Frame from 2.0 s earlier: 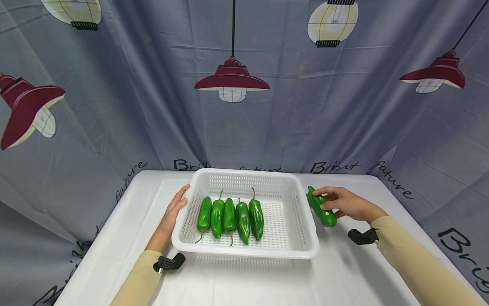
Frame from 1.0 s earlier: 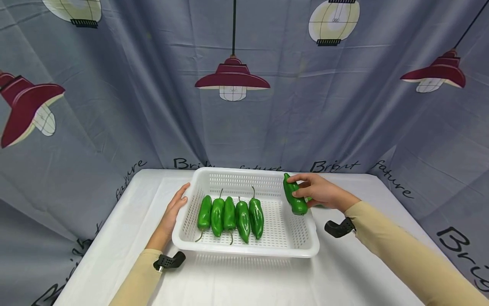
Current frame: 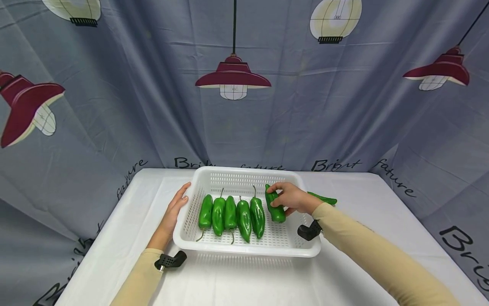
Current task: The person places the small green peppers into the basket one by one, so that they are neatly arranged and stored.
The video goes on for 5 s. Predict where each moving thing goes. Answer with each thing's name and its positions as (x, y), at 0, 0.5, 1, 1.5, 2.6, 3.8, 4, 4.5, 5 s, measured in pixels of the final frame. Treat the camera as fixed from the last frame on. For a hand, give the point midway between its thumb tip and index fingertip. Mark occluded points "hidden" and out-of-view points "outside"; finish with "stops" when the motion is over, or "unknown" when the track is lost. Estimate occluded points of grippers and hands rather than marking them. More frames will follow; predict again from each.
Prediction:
green pepper: (274, 205) (272, 209) (271, 214) stops
right hand: (273, 200) (271, 206) (269, 211) (269, 213) (269, 211) (298, 176) (305, 175) (313, 174) (314, 174)

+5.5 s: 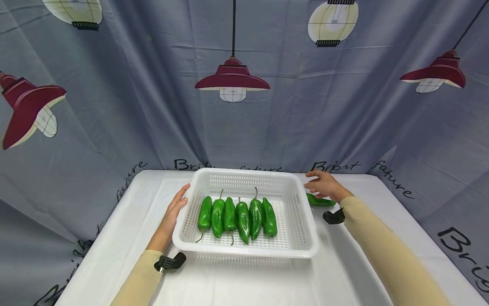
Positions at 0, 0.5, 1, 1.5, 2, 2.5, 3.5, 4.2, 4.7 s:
green pepper: (320, 201) (320, 201) (320, 208) (319, 220) (323, 229) (323, 229) (325, 213) (306, 202) (289, 203)
right hand: (310, 180) (310, 183) (306, 194) (304, 204) (310, 218) (313, 215) (319, 197) (301, 187) (285, 188)

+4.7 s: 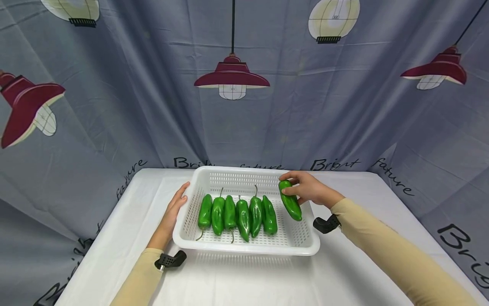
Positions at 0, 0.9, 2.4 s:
green pepper: (290, 201) (281, 209) (282, 216)
right hand: (285, 186) (276, 197) (277, 197)

